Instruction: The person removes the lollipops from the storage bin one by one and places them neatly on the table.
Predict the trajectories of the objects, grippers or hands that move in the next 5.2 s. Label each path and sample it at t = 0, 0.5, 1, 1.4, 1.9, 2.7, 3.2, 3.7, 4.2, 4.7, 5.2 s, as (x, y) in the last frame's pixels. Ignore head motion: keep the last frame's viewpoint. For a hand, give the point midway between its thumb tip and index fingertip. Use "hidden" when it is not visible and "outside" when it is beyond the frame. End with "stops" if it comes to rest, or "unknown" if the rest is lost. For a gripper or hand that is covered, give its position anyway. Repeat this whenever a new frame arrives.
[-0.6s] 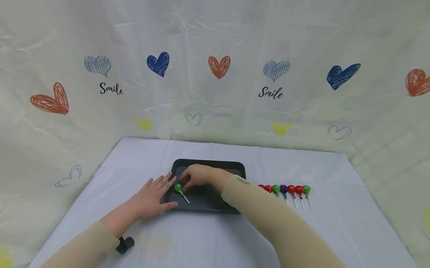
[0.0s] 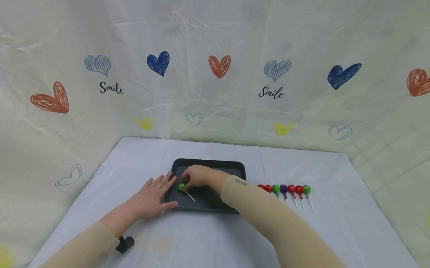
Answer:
green lollipop: (183, 190) (198, 189) (208, 188) (208, 185) (206, 185) (206, 187) (206, 184) (214, 176) (236, 170) (277, 178) (317, 189)
right hand: (187, 188) (201, 188) (211, 188) (214, 182) (211, 181) (209, 186) (209, 183) (217, 174) (241, 168) (282, 175) (321, 187)

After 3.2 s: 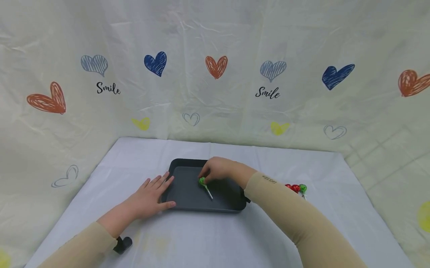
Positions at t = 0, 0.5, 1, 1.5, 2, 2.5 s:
green lollipop: (204, 184) (211, 175) (233, 169) (273, 177) (312, 187) (313, 192)
right hand: (207, 183) (215, 173) (238, 167) (278, 174) (317, 185) (319, 189)

